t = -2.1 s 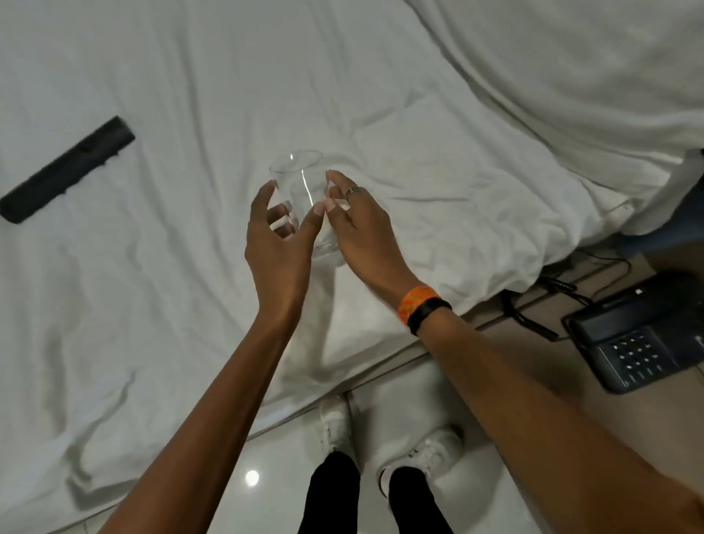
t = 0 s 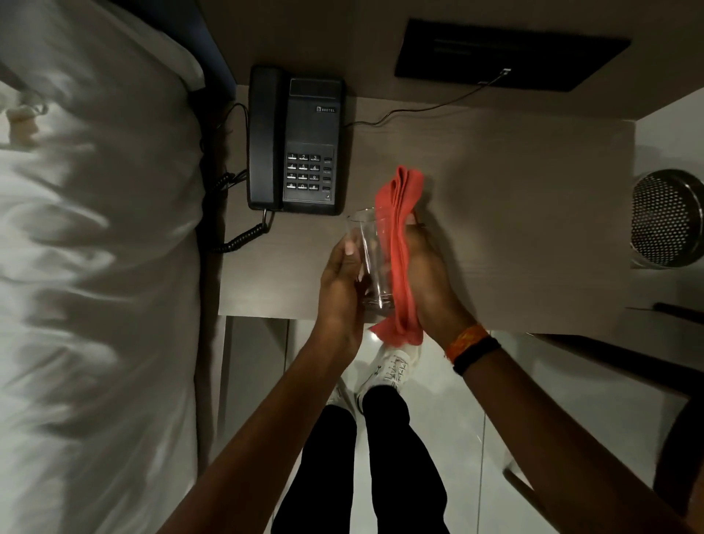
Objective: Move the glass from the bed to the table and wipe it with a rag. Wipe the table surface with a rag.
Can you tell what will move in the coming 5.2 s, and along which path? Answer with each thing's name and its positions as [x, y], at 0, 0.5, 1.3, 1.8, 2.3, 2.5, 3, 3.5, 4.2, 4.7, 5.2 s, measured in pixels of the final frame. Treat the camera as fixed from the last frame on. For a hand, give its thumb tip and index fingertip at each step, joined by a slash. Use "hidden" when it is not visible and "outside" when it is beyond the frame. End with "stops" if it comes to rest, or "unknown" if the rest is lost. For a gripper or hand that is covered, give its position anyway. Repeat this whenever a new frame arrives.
clear drinking glass: [372, 262] [371, 248] [382, 252] [400, 275] [364, 247] [326, 234] [460, 213] [590, 123] [605, 114] stops
red rag: hidden hidden [406, 263] [401, 272] [396, 281] [400, 283] [420, 300] [420, 300] [420, 300] [406, 286] [435, 285]
left hand: [350, 240]/[358, 230] [367, 230]/[358, 225] [379, 245]/[359, 232] [386, 254]/[403, 256] [366, 228]/[350, 232] [337, 218]/[314, 224] [498, 177]/[477, 198] [639, 135]/[593, 118] [537, 189]/[538, 152] [376, 307]/[394, 274] [406, 291]/[414, 275]

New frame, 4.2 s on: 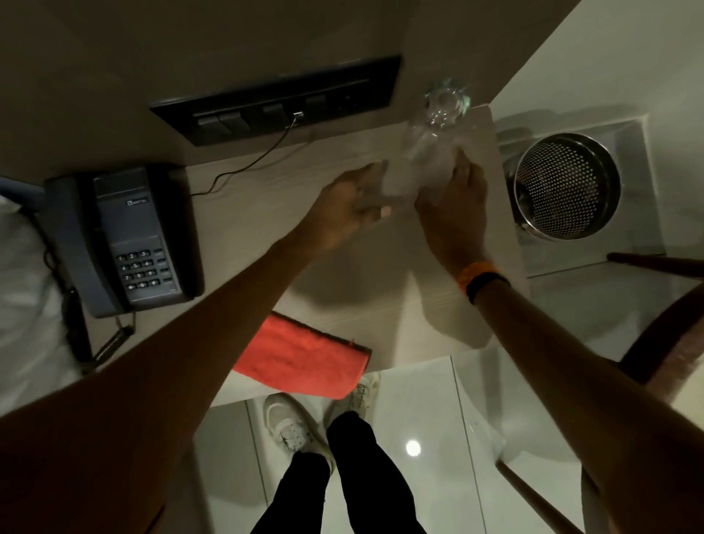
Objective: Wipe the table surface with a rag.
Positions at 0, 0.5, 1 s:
red rag: [303, 358] [289, 348] [306, 349]
left hand: [380, 222]/[376, 178] [260, 382]/[272, 341] [261, 375]/[283, 343]
right hand: [415, 207]/[445, 161] [316, 385]/[294, 356] [331, 359]/[302, 338]

